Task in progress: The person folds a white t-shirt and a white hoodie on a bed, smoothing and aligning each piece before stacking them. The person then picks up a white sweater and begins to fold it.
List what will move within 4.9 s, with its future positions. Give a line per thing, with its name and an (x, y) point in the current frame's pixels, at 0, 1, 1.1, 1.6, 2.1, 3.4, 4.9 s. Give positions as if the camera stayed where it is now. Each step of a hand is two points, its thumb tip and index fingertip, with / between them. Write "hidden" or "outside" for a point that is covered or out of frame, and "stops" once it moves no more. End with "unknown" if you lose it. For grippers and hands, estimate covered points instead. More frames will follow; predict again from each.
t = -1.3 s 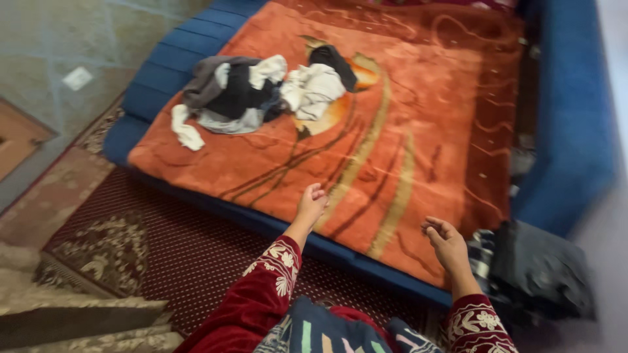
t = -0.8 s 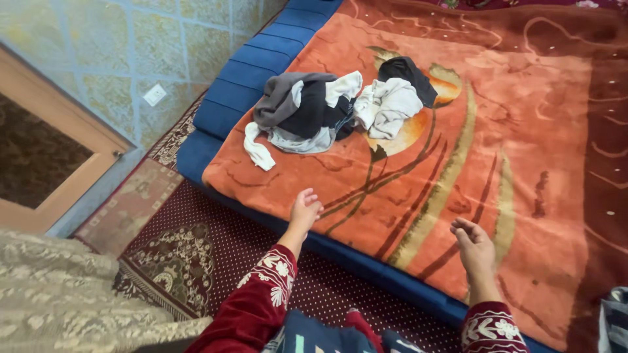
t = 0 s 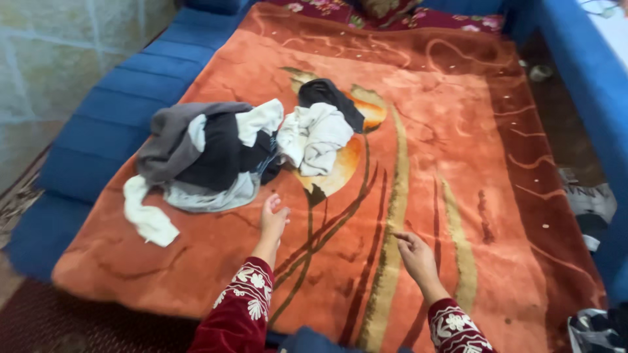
white cable-knit sweater: (323, 137) (330, 122) (330, 124) (339, 129) (335, 192) (336, 216) (351, 220)
left hand: (288, 208)/(278, 193) (324, 142)/(325, 138) (324, 143)/(325, 139) (345, 171)/(351, 171) (320, 248)/(321, 246) (250, 229)/(242, 227) (249, 240)/(256, 229)
right hand: (401, 239)/(399, 233) (352, 240)/(366, 223) (352, 240)/(365, 223) (348, 233)/(360, 215) (369, 216)/(376, 218) (417, 228)/(403, 209) (437, 287)/(435, 282)

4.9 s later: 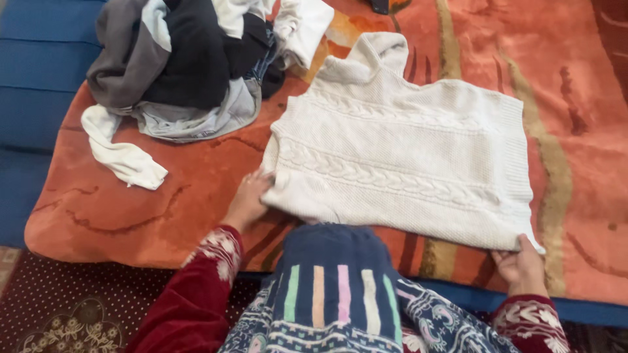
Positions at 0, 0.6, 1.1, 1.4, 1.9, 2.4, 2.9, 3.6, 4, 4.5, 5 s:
white cable-knit sweater: (397, 157) (397, 158) (401, 163) (400, 163) (399, 183) (393, 153) (391, 165) (395, 167) (396, 168) (379, 179) (380, 180)
left hand: (264, 198)/(271, 183) (256, 201)/(249, 208) (273, 165)/(268, 174) (270, 206)/(272, 208) (213, 212)/(227, 209) (263, 139)/(266, 137) (261, 191)/(261, 190) (268, 183)/(266, 177) (248, 190)/(249, 184) (248, 192)/(251, 192) (250, 197)/(242, 198)
right hand: (523, 233)/(517, 227) (527, 251)/(523, 246) (552, 259)/(549, 257) (555, 259)/(546, 256) (598, 301)/(597, 303) (544, 214)/(535, 211) (505, 245)/(514, 240) (524, 241)/(526, 242) (555, 246)/(554, 241) (540, 242)/(534, 241) (529, 248)/(528, 255)

